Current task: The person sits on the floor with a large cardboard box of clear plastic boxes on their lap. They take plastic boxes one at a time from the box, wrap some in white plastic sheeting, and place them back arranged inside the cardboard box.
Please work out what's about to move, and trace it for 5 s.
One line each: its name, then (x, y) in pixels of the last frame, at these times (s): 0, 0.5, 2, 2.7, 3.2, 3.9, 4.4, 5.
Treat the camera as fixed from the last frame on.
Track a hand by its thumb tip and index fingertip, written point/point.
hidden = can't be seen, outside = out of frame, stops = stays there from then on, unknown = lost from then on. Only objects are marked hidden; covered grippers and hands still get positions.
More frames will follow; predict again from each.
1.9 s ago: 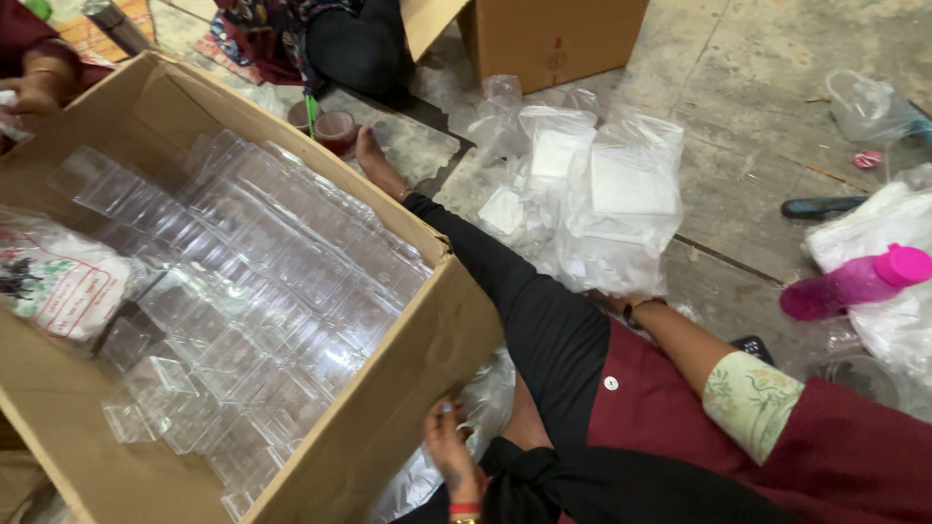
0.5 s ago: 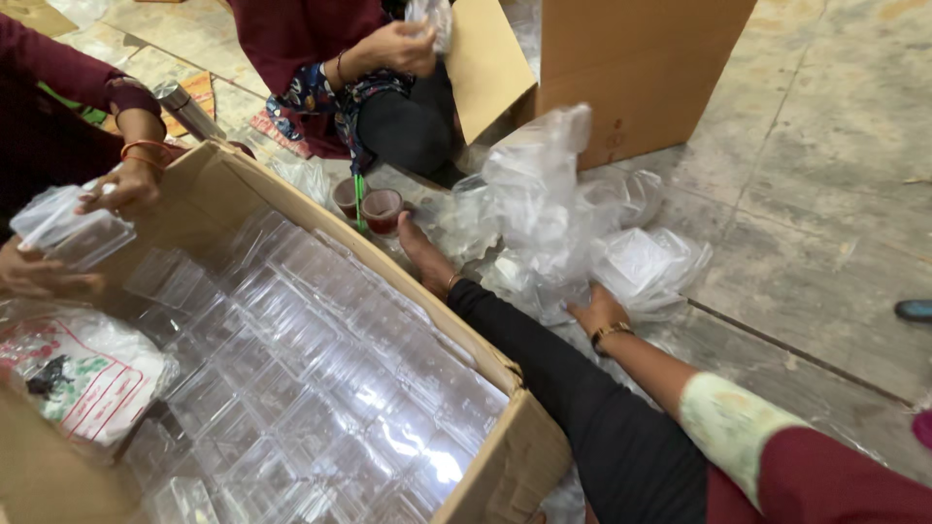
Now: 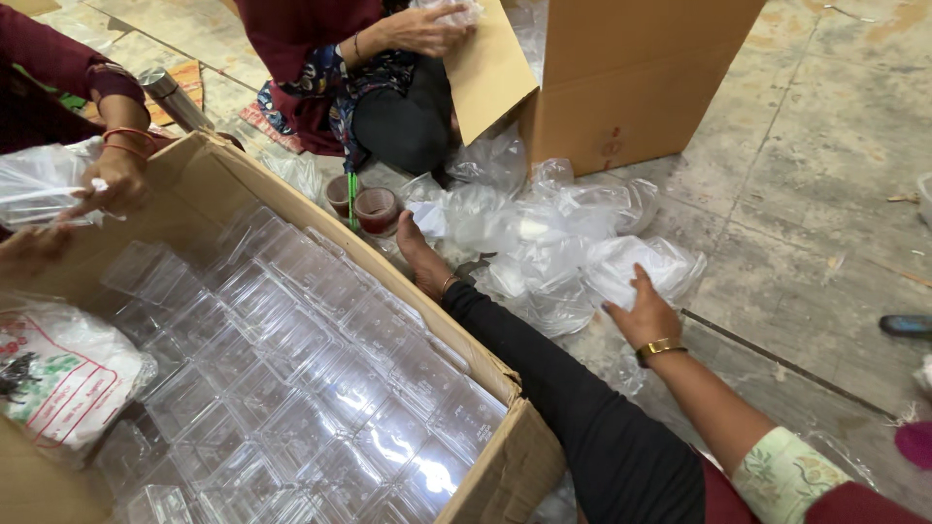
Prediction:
bundle of plastic-wrapped white pieces: (641, 271) (625, 257) (604, 277) stops
small crumpled plastic wrapper: hidden hidden (545, 515) (549, 485) (815, 251) hidden hidden hidden
clear plastic box: hidden hidden hidden hidden hidden hidden (519, 520) outside
right hand: (607, 307)/(641, 263) (627, 275)/(642, 269) outside (538, 455)/(540, 449) (861, 224)/(844, 226) (548, 521)/outside outside/(531, 490) outside/(547, 508)

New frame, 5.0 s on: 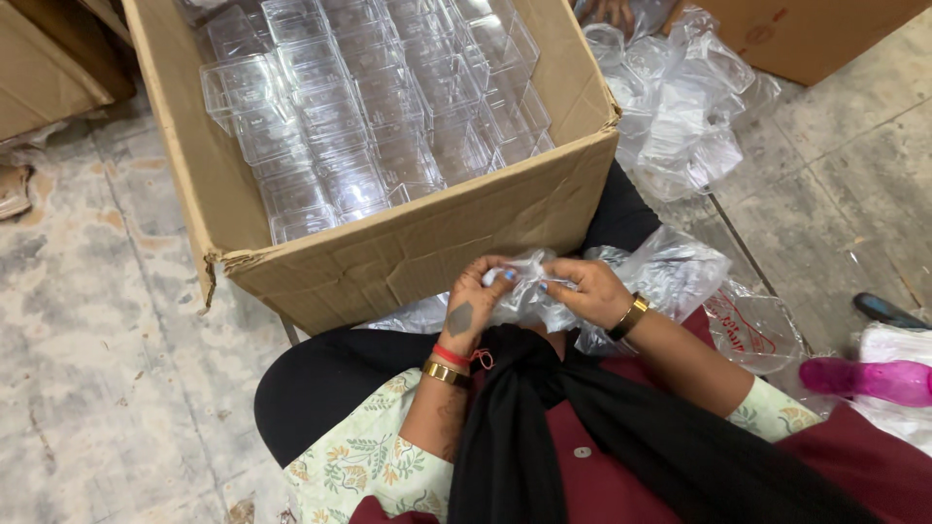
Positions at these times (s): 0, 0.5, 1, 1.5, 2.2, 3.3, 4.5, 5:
clear plastic box: (524, 279) (547, 252) (544, 252) (521, 275) (505, 283) (471, 141) (498, 144) (494, 134)
thin translucent plastic bag: (530, 300) (539, 298) (550, 290) (551, 323) (545, 282) stops
left hand: (514, 270)/(507, 260) (521, 275)/(525, 272) (540, 288)/(537, 268) (520, 294)/(521, 280) (514, 297)/(505, 272) (483, 135)/(458, 151) (508, 160)/(498, 146) (500, 137)/(500, 117)
right hand: (546, 287)/(540, 268) (535, 265)/(532, 242) (556, 227)/(556, 217) (524, 254)/(517, 249) (501, 287)/(496, 261) (453, 316)/(461, 315) (487, 255)/(486, 258) (488, 249)/(488, 247)

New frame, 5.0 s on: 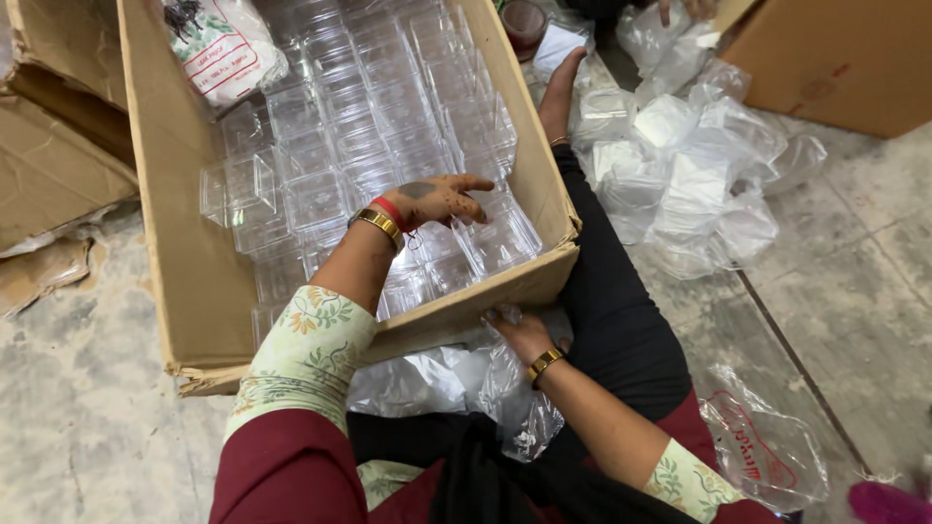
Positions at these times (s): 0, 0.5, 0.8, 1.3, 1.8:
clear plastic box: (484, 211) (471, 177) (502, 219) (513, 234) (508, 239)
left hand: (484, 218)/(494, 189) (447, 175)/(450, 151) (507, 247)/(500, 175) (520, 275)/(538, 196) (514, 278)/(533, 211)

